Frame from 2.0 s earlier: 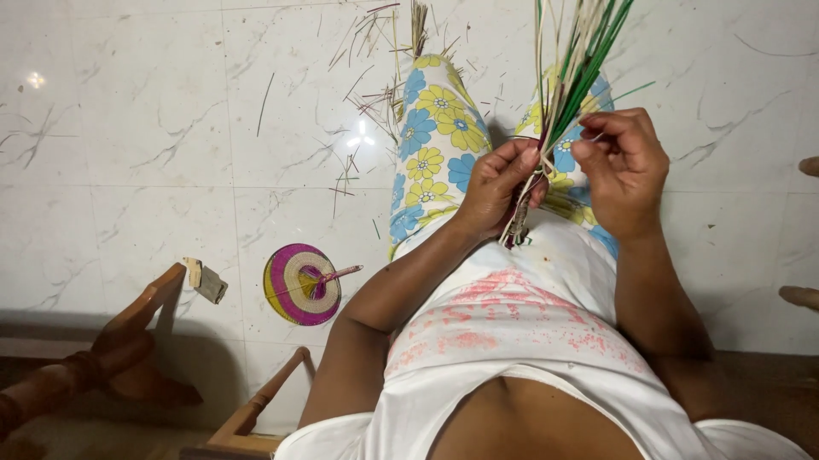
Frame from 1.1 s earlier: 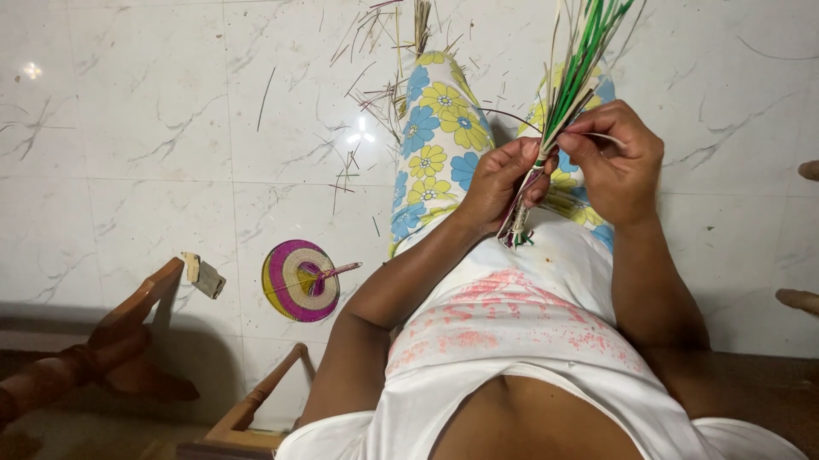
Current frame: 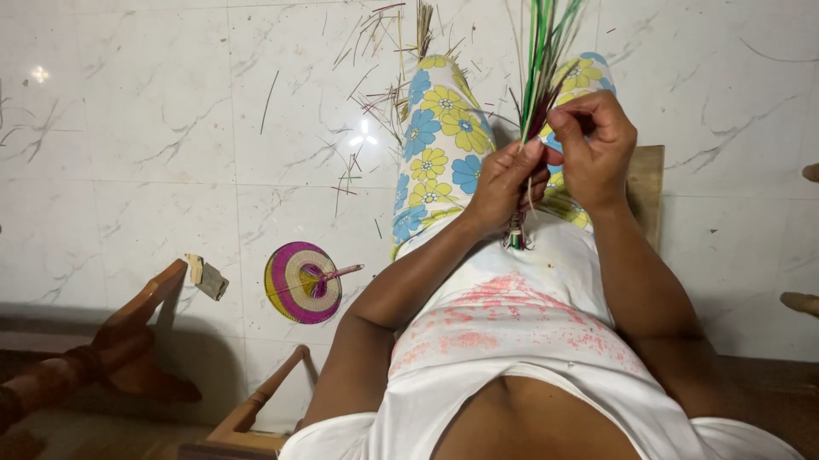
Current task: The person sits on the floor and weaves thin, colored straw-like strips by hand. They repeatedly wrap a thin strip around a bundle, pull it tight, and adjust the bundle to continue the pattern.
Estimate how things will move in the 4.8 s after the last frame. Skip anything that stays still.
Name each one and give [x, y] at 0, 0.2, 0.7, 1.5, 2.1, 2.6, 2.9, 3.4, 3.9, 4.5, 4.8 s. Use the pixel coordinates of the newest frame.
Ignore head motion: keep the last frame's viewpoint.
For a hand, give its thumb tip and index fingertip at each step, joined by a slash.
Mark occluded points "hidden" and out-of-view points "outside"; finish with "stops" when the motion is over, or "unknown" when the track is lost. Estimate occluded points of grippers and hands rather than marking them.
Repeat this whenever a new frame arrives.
bundle of colored straw strips with woven handle: [530, 133] [536, 128] [566, 77] [508, 56] [540, 104] [599, 108] [572, 128] [567, 133] [573, 132] [573, 137] [569, 140]
left hand: [534, 140]/[556, 159] [539, 144]/[559, 166] [547, 95]/[551, 87] [507, 61]/[505, 70] [502, 38]/[518, 58] [384, 20]/[379, 4] [519, 80]/[514, 66] [525, 80]/[524, 73] [526, 90]/[522, 73] [533, 94]/[535, 86] [482, 80]/[486, 70]
right hand: [553, 105]/[560, 114] [595, 83]/[595, 88] [486, 112]/[469, 109] [487, 107]/[501, 66] [547, 119]/[548, 134] [602, 111]/[582, 108] [579, 132]/[559, 129] [576, 134]/[552, 132] [581, 134]/[557, 134] [579, 133]/[562, 140] [570, 150]/[574, 127]

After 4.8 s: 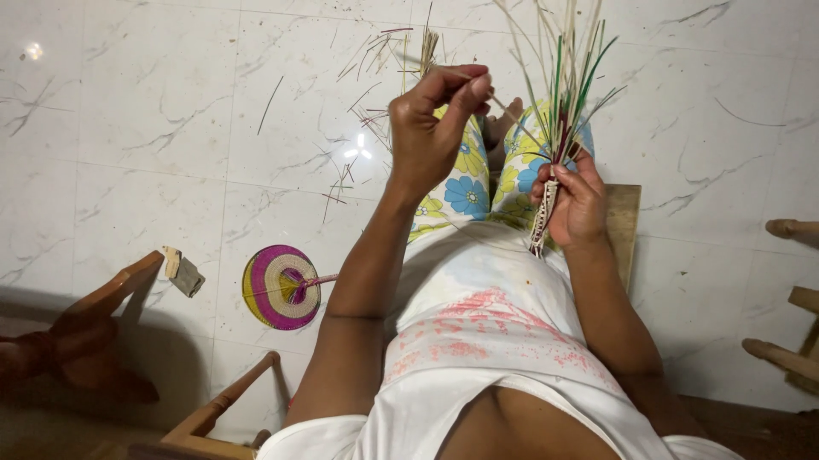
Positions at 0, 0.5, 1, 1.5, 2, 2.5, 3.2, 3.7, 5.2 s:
bundle of colored straw strips with woven handle: [557, 157] [548, 156] [539, 158] [549, 152] [538, 161] [550, 156] [544, 160] [534, 152] [512, 141]
left hand: [482, 88]/[487, 81] [475, 122]/[461, 79] [535, 139]/[528, 132] [510, 158]/[504, 154] [522, 134]/[511, 137] [505, 161]/[498, 159] [554, 224]/[549, 218] [552, 176]/[554, 164] [505, 153]/[507, 161]
right hand: [557, 169]/[562, 149] [542, 177]/[568, 160] [534, 178]/[552, 168] [548, 161]/[564, 161] [530, 174]/[551, 165] [543, 162]/[557, 163] [539, 167]/[562, 166] [541, 170]/[537, 179] [754, 135]/[791, 141]

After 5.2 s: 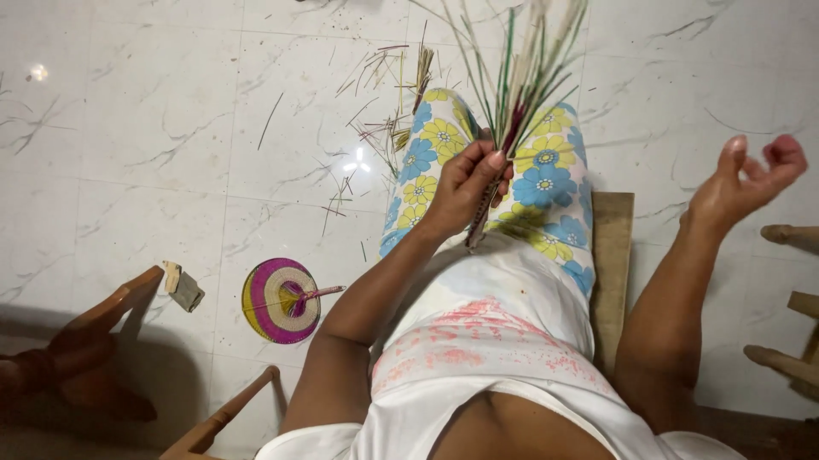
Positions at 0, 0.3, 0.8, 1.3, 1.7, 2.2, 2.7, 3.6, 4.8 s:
bundle of colored straw strips with woven handle: [505, 147] [521, 156] [532, 170] [529, 178] [533, 208] [532, 154] [527, 152] [501, 153] [506, 152]
left hand: [499, 158]/[501, 166] [513, 169]/[518, 170] [528, 177]/[531, 173] [517, 182]/[518, 189] [519, 220]/[523, 211] [522, 163]/[524, 161] [519, 164]/[517, 161] [489, 153]/[512, 170] [496, 149]/[497, 157]
right hand: [741, 136]/[776, 141] [710, 165]/[753, 152] [536, 185]/[541, 185] [564, 146]/[570, 153] [551, 100]/[545, 104] [535, 161]/[540, 161] [481, 182]/[502, 155] [516, 153]/[523, 163] [502, 165]/[510, 159]

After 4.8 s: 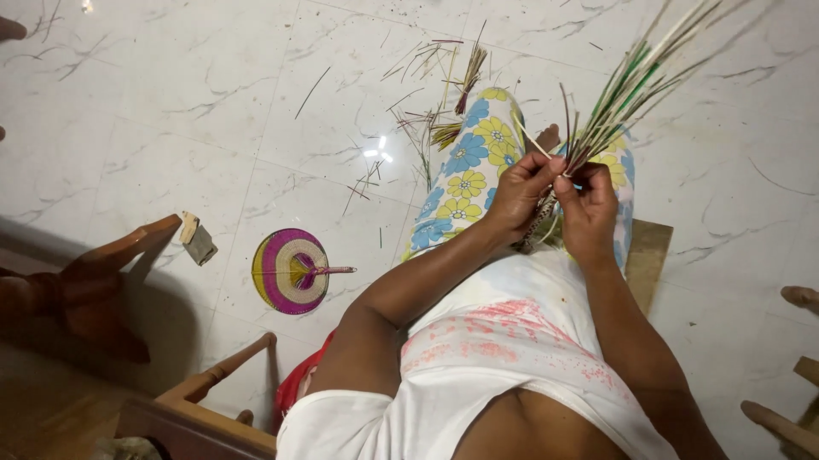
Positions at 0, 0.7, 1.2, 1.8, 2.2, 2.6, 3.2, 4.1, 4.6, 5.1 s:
bundle of colored straw strips with woven handle: [569, 164] [568, 162] [543, 178] [575, 175] [583, 169] [548, 146] [574, 158] [567, 160] [565, 159] [571, 167]
left hand: [560, 159]/[558, 167] [570, 186]/[562, 191] [576, 195]/[571, 202] [578, 191]/[543, 159] [595, 181]/[589, 180] [547, 165]/[559, 158] [575, 170]/[575, 167] [565, 170]/[567, 159] [559, 168]/[567, 159] [562, 180]/[571, 176]
right hand: [563, 175]/[572, 171] [574, 173]/[580, 172] [565, 188]/[556, 198] [586, 180]/[591, 178] [604, 177]/[614, 178] [797, 170]/[818, 167] [620, 119]/[600, 133] [563, 219]/[565, 220] [579, 237]/[576, 233] [760, 202]/[746, 207]

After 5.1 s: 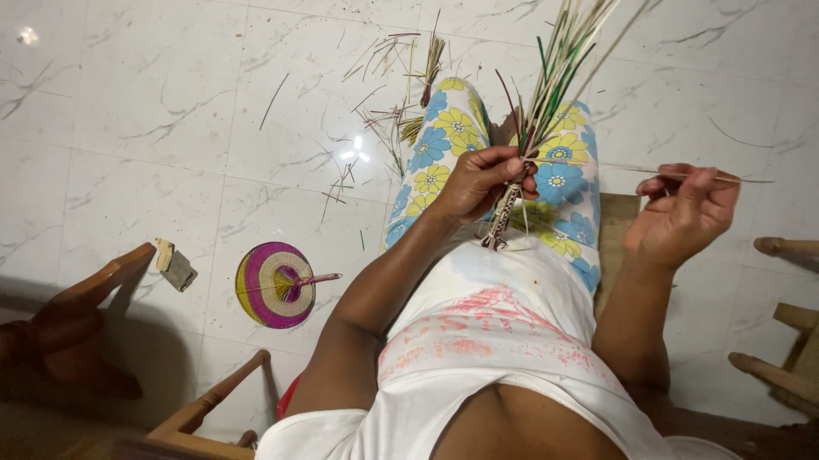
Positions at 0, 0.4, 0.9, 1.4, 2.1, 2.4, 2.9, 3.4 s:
left hand: [518, 166]/[527, 162] [520, 166]/[518, 162] [511, 151]/[514, 150] [525, 166]/[527, 161] [515, 168]/[513, 168] [516, 162]/[515, 162] [515, 161]/[522, 161] [516, 163]/[522, 165]
right hand: [707, 167]/[696, 174] [640, 133]/[633, 150] [578, 186]/[588, 181] [540, 162]/[547, 171] [632, 154]/[630, 156] [598, 157]/[607, 154] [542, 174]/[550, 159] [538, 171]/[549, 166]

